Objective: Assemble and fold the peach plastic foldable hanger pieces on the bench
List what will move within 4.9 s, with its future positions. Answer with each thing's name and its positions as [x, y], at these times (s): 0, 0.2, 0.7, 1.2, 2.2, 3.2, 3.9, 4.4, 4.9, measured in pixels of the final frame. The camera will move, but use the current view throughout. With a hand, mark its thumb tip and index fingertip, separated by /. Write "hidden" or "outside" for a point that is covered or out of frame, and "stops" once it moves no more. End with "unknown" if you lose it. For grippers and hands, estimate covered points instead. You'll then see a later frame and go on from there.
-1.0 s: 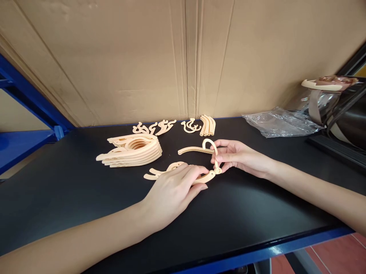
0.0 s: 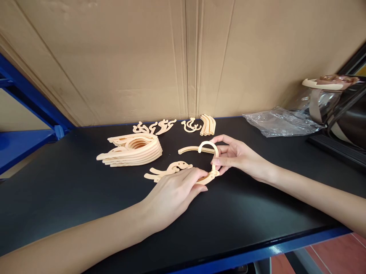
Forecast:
peach plastic hanger hook: [213, 148] [213, 148] [221, 151] [196, 141] [191, 149] [195, 150] [200, 155] [204, 153] [214, 150]
peach curved hanger arm: [201, 182] [201, 181] [197, 181] [180, 187] [167, 199] [173, 198] [165, 191] [203, 191] [218, 168]
peach curved hanger arm: [197, 148] [197, 148] [197, 148] [209, 152] [211, 165] [212, 176] [215, 173] [209, 149] [213, 143]
left hand: [202, 184]/[205, 181] [202, 183]/[205, 182] [198, 182]/[208, 173] [197, 175]/[196, 170] [196, 161]/[203, 166] [194, 167]/[202, 174] [203, 182]/[190, 193] [206, 195]/[207, 183] [181, 170]/[193, 164]
right hand: [213, 162]/[209, 147] [213, 163]/[209, 144] [226, 135]/[217, 142] [224, 152]/[209, 150] [214, 168]/[217, 162] [214, 176]/[223, 178] [214, 173]/[214, 165] [212, 167]/[216, 169] [226, 148]/[219, 154]

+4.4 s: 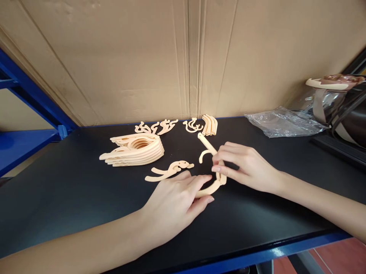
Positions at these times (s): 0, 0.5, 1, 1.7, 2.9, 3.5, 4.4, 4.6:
peach plastic hanger hook: [206, 153] [216, 150] [216, 151] [212, 147] [213, 151] [213, 152] [228, 149] [225, 148]
peach curved hanger arm: [205, 192] [220, 169] [217, 165] [215, 171] [219, 175] [218, 176] [220, 180] [221, 182]
peach curved hanger arm: [212, 150] [215, 144] [214, 147] [215, 143] [216, 148] [216, 149] [253, 150] [254, 151]
peach notched hanger end piece: [163, 176] hidden hidden [192, 176] [195, 180] [198, 183] [202, 167] [205, 167]
left hand: [208, 195]/[209, 184] [183, 170]/[195, 165] [167, 167]/[175, 167] [197, 175]/[189, 183] [198, 180]/[190, 183] [200, 182]/[190, 187] [192, 179]/[209, 185] [193, 187]/[212, 189]
right hand: [214, 168]/[218, 170] [228, 148]/[220, 154] [219, 160]/[221, 157] [216, 175]/[219, 175] [218, 182]/[223, 179] [217, 185]/[225, 180] [217, 179]/[228, 175] [215, 177]/[224, 170]

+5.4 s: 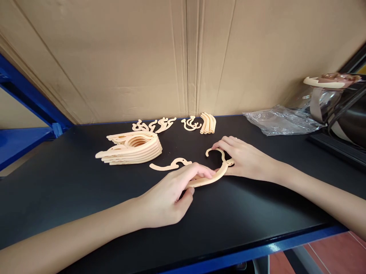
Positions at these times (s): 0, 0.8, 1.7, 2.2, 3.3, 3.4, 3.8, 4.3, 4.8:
peach plastic hanger hook: [219, 151] [210, 152] [202, 156] [194, 166] hidden hidden hidden hidden hidden
peach curved hanger arm: [208, 180] [202, 173] [194, 169] [183, 158] [181, 154] [181, 154] [190, 160] [194, 162] [194, 163]
peach curved hanger arm: [233, 162] [229, 170] [220, 178] [201, 185] [194, 176] [193, 175] [195, 177] [197, 177] [198, 178]
peach notched hanger end piece: [197, 177] [190, 164] [186, 156] [188, 153] [187, 151] [186, 151] [195, 158] [200, 162] [200, 163]
peach notched hanger end piece: [170, 165] hidden [217, 207] [234, 208] [225, 164] [226, 164] [232, 156] [225, 161] [218, 167]
left hand: [190, 189]/[213, 182] [170, 168]/[182, 157] [211, 209]/[219, 201] [192, 171]/[188, 174] [196, 177]/[192, 180] [194, 175]/[192, 179] [195, 179]/[192, 184] [199, 180]/[198, 181] [201, 182]/[206, 174]
right hand: [215, 171]/[211, 155] [218, 181]/[222, 170] [215, 176]/[222, 176] [226, 188]/[218, 194] [217, 170]/[224, 169] [218, 171]/[225, 169] [219, 163]/[223, 166] [214, 166]/[222, 175] [211, 178]/[219, 179]

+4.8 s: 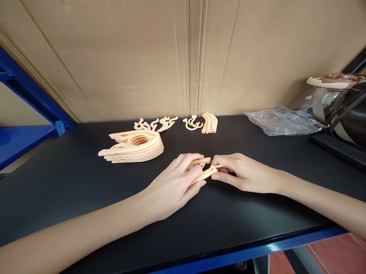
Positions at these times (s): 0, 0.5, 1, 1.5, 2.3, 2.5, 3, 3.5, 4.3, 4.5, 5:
peach plastic hanger hook: hidden hidden hidden hidden hidden hidden [190, 166] [190, 160] [205, 158] [207, 159] [214, 161]
peach curved hanger arm: [196, 162] [196, 164] [197, 164] [197, 163] [198, 164] [189, 157] [181, 156] [174, 157] [193, 173] [196, 175] [204, 178]
peach curved hanger arm: [200, 177] [201, 177] [202, 177] [201, 177] [201, 177] [204, 176] [199, 188] [202, 196] [219, 174] [221, 174] [224, 171]
peach notched hanger end piece: [202, 162] [203, 164] [203, 164] [204, 164] [204, 164] [197, 155] [187, 148] [182, 146] [193, 154] [195, 155] [197, 160]
peach notched hanger end piece: [220, 166] [220, 170] [221, 170] [220, 171] [224, 170] [226, 165] [203, 162] [209, 177] [220, 162] [220, 161] [211, 154]
left hand: [203, 181]/[208, 173] [204, 181]/[209, 173] [203, 180]/[209, 175] [203, 180]/[209, 176] [204, 180]/[209, 176] [199, 171]/[198, 176] [184, 157]/[195, 162] [181, 154]/[184, 141] [187, 165]/[197, 152] [189, 167]/[197, 153] [196, 171]/[198, 155]
right hand: [213, 177]/[221, 178] [213, 175]/[220, 174] [213, 175]/[221, 172] [214, 175]/[221, 174] [214, 179]/[219, 174] [222, 169]/[222, 172] [226, 173]/[216, 184] [223, 203]/[229, 192] [228, 160]/[209, 164] [226, 161]/[209, 164] [221, 156]/[215, 156]

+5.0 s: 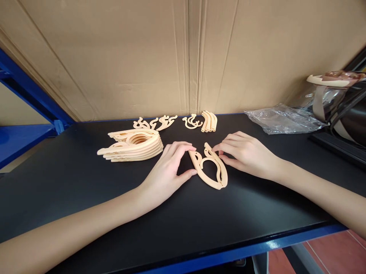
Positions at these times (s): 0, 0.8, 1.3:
peach plastic hanger hook: [213, 160] [203, 166] [169, 132]
peach curved hanger arm: [204, 176] [207, 188] [174, 153]
peach curved hanger arm: [223, 169] [211, 163] [177, 128]
peach notched hanger end piece: [197, 158] [194, 183] [149, 151]
peach notched hanger end piece: [210, 152] [197, 163] [152, 135]
left hand: [196, 169]/[197, 153] [211, 196]/[211, 160] [168, 161]/[174, 120]
right hand: [220, 154]/[215, 155] [219, 155]/[211, 146] [224, 142]/[219, 136]

